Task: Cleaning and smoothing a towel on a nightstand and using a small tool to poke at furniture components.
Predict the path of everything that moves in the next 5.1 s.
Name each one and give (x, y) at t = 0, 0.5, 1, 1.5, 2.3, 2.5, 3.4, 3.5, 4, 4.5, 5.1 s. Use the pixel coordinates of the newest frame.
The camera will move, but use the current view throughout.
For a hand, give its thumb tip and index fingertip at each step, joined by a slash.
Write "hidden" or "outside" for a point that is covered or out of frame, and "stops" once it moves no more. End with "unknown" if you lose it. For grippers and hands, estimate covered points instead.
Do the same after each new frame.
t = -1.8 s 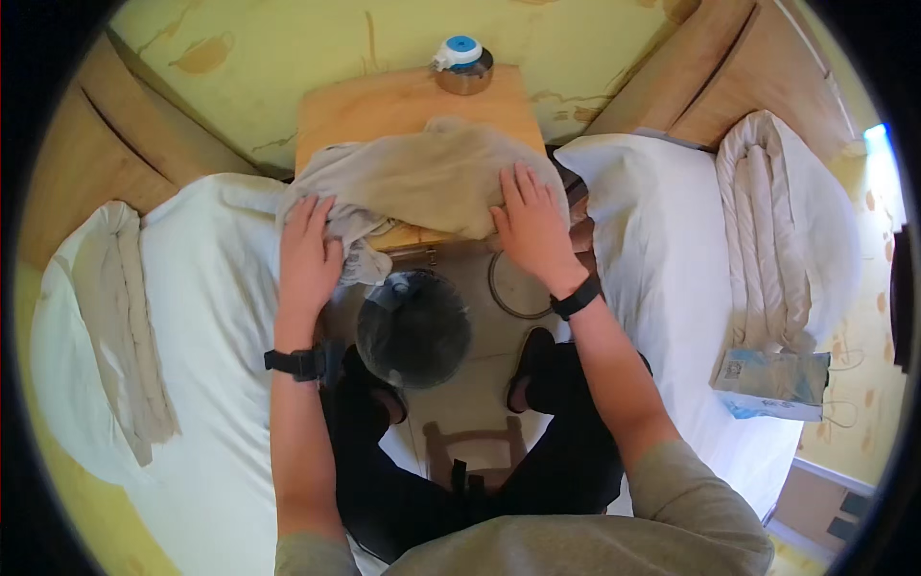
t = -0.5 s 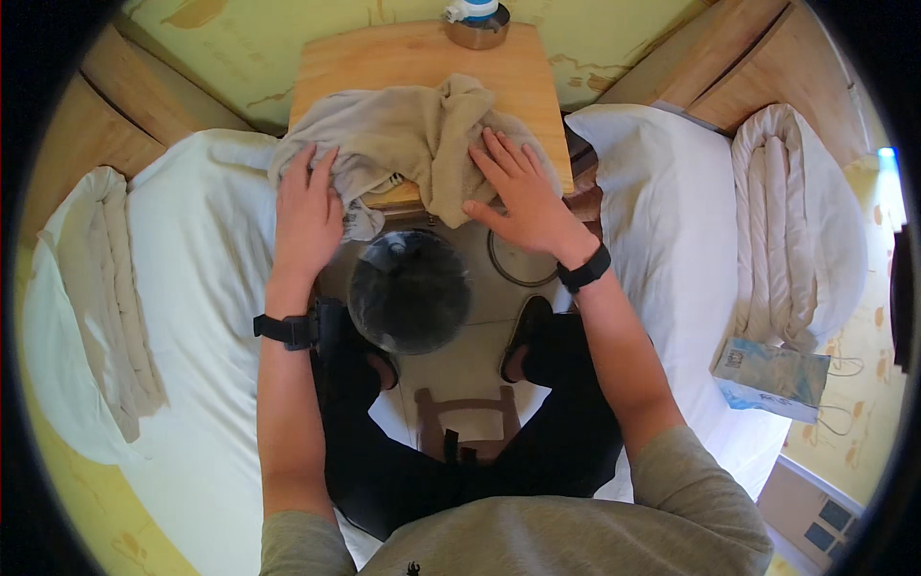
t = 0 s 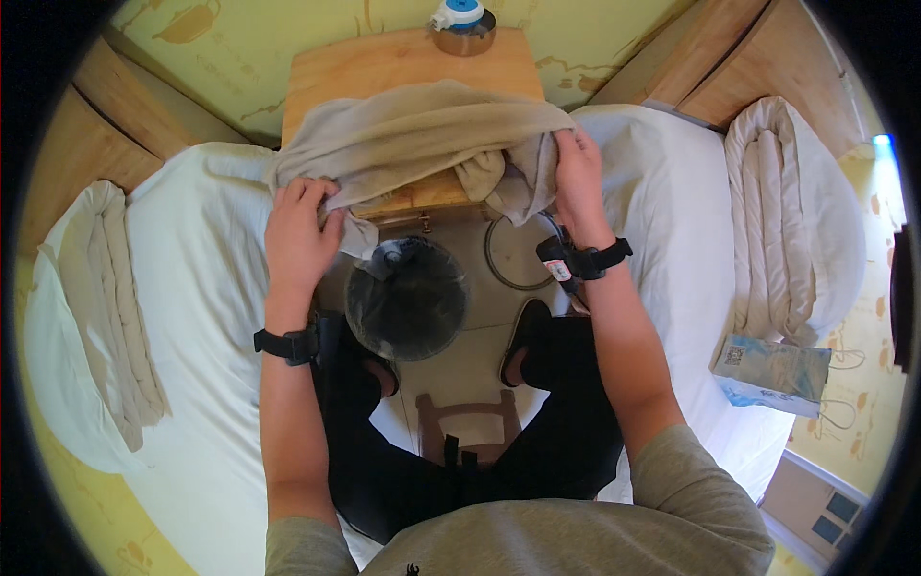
beige towel with dark striped trim: (424, 138) (413, 138) (411, 134) (404, 120) (417, 126) (410, 149) (411, 157) (406, 157) (416, 141) (427, 151) (418, 151)
left hand: (341, 210)/(332, 191) (295, 191)/(287, 162) (308, 230)/(287, 218) (256, 179)/(269, 147) (270, 191)/(280, 172) (270, 215)/(284, 207) (363, 198)/(347, 148) (354, 206)/(335, 160) (389, 215)/(370, 167) (379, 216)/(365, 171) (339, 199)/(345, 158)
right hand: (543, 127)/(534, 116) (496, 169)/(497, 132) (477, 165)/(494, 123) (511, 138)/(531, 103) (547, 131)/(544, 117) (540, 152)/(537, 153) (487, 181)/(492, 134) (471, 188)/(473, 138) (470, 181)/(479, 126) (459, 197)/(461, 142) (471, 193)/(474, 151)

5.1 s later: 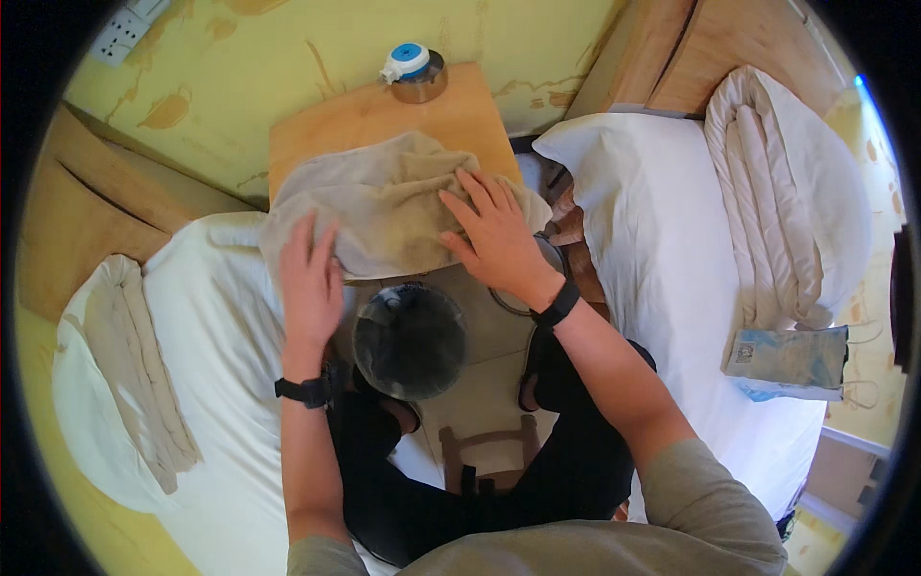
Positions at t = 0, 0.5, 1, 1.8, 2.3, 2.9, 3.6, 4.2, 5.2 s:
beige towel with dark striped trim: (391, 204) (381, 215) (386, 201) (387, 206) (389, 207) (385, 204) (386, 224) (386, 206) (385, 200)
left hand: (329, 258)/(327, 221) (360, 276)/(353, 239) (366, 277)/(360, 236) (367, 280)/(371, 244) (371, 275)/(366, 235) (360, 272)/(362, 252) (369, 261)/(359, 259) (292, 273)/(281, 236) (276, 257)/(269, 246)
right hand: (447, 237)/(444, 195) (427, 263)/(412, 225) (452, 221)/(450, 184) (428, 249)/(424, 204) (432, 253)/(424, 204) (443, 243)/(441, 216) (426, 256)/(451, 241) (495, 166)/(502, 140) (514, 158)/(512, 149)

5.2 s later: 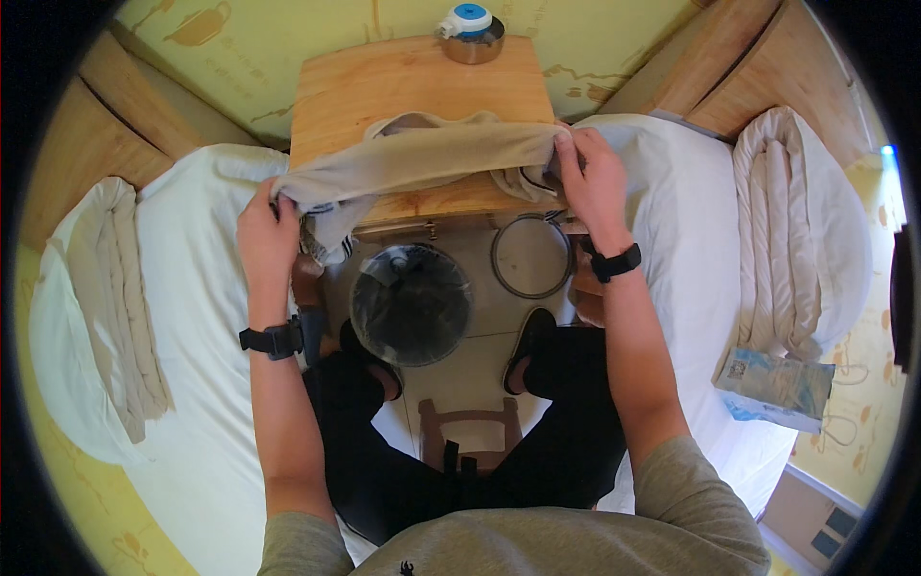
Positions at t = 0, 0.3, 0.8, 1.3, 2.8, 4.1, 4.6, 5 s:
beige towel with dark striped trim: (420, 153) (411, 121) (415, 149) (413, 162) (423, 170) (420, 163) stops
left hand: (287, 195)/(281, 183) (253, 176)/(237, 151) (330, 195)/(329, 171) (338, 196)/(331, 179) (279, 187)/(275, 173) (342, 207)/(322, 170) stops
right hand: (559, 137)/(556, 129) (578, 119)/(576, 97) (536, 140)/(532, 132) (505, 171)/(512, 174) (546, 155)/(546, 135) (470, 202)/(474, 158) (446, 212)/(446, 174) (438, 226)/(440, 185)

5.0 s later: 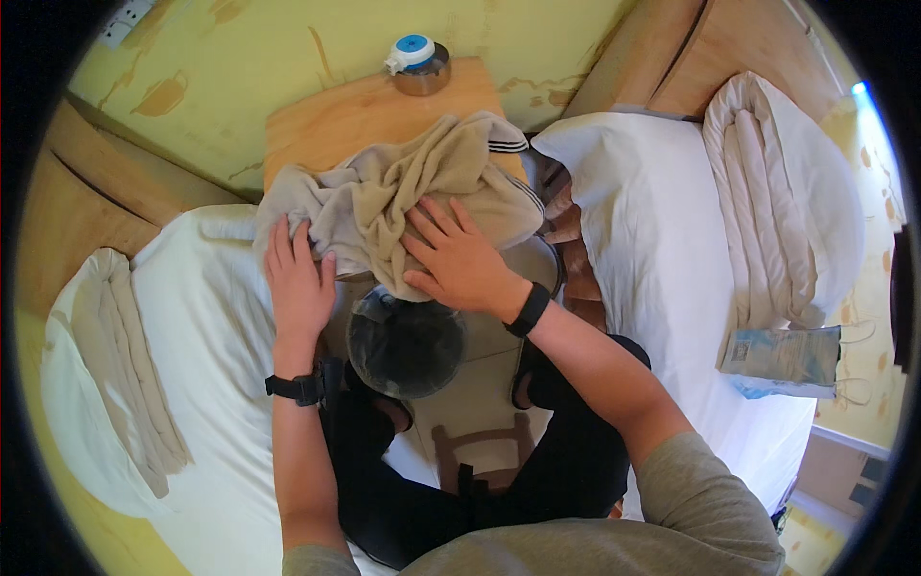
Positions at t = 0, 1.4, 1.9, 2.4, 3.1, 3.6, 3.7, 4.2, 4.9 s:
left hand: (325, 253)/(304, 220) (377, 261)/(366, 224) (351, 256)/(334, 214) (400, 286)/(382, 237) (398, 290)/(383, 239) (399, 289)/(382, 236) (399, 289)/(382, 234) (393, 290)/(378, 238) (300, 259)/(281, 231)
right hand: (417, 261)/(413, 219) (453, 232)/(451, 189) (463, 247)/(468, 200) (436, 244)/(444, 186) (420, 279)/(417, 222) (423, 264)/(430, 209) (424, 265)/(431, 209) (417, 272)/(416, 224) (461, 212)/(466, 194)

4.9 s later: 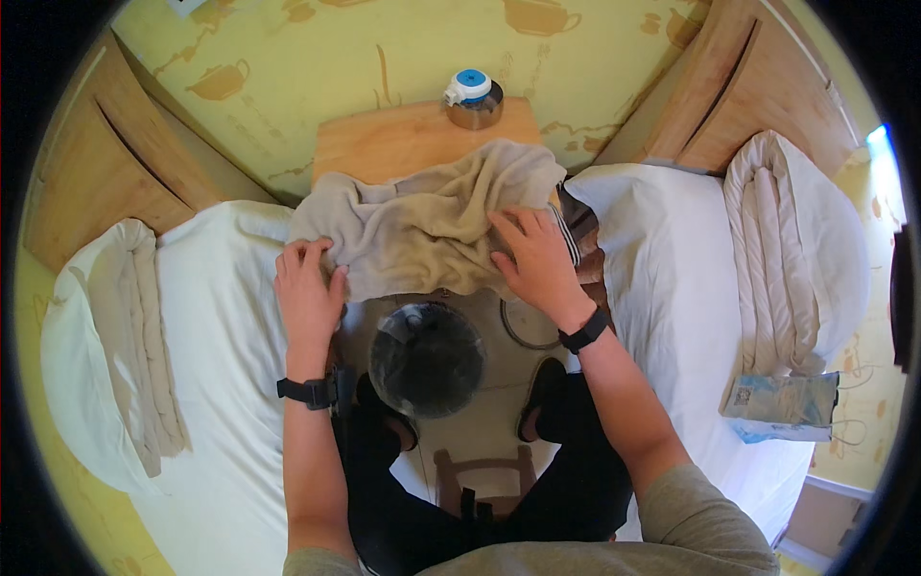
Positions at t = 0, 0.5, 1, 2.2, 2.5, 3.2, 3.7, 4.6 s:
beige towel with dark striped trim: (423, 228) (428, 231) (432, 229) (428, 273) (428, 209) (429, 215) (423, 214) (425, 200)
left hand: (336, 270)/(322, 241) (335, 250)/(322, 235) (317, 251)/(313, 238) (250, 253)/(275, 230) (267, 239)/(274, 219) (341, 283)/(308, 257) (367, 282)/(344, 251) (310, 250)/(309, 234)
right hand: (497, 246)/(503, 231) (514, 234)/(522, 214) (522, 218)/(524, 195) (570, 213)/(541, 196) (562, 182)/(549, 165) (531, 253)/(544, 213) (485, 267)/(491, 224) (523, 233)/(523, 215)

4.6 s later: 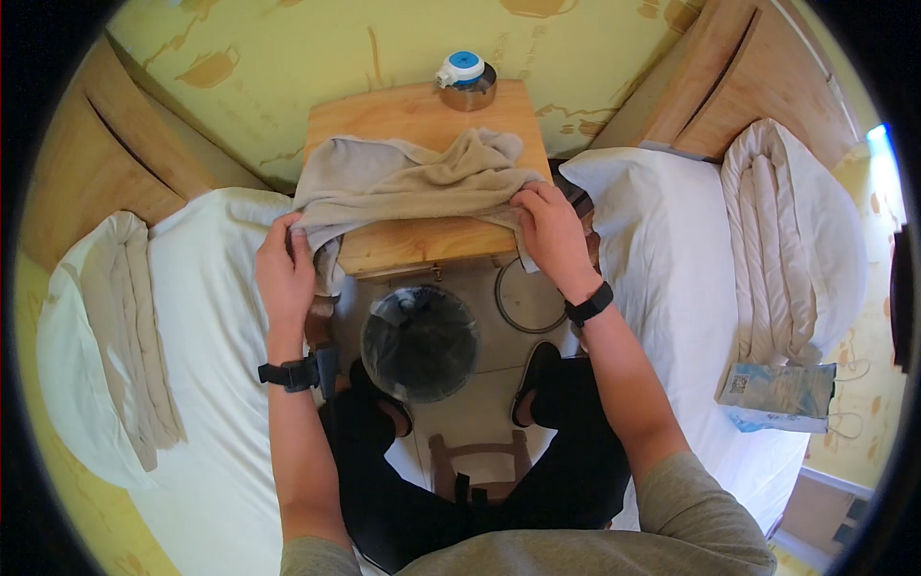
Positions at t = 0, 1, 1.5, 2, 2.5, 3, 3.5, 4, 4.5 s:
beige towel with dark striped trim: (417, 181) (418, 194) (420, 187) (418, 207) (412, 204) (419, 196) (432, 196) (422, 199) (422, 197)
left hand: (301, 233)/(300, 218) (338, 249)/(341, 223) (328, 241)/(332, 229) (346, 268)/(335, 237) (418, 297)/(395, 240) (437, 304)/(424, 247) (394, 251)/(385, 213) (391, 255)/(384, 215) (407, 267)/(408, 229)
right hand: (517, 215)/(518, 196) (516, 223)/(514, 190) (516, 221)/(510, 199) (497, 244)/(499, 209) (453, 266)/(451, 226) (481, 240)/(484, 199) (503, 230)/(505, 194) (484, 234)/(481, 198) (493, 222)/(495, 187)

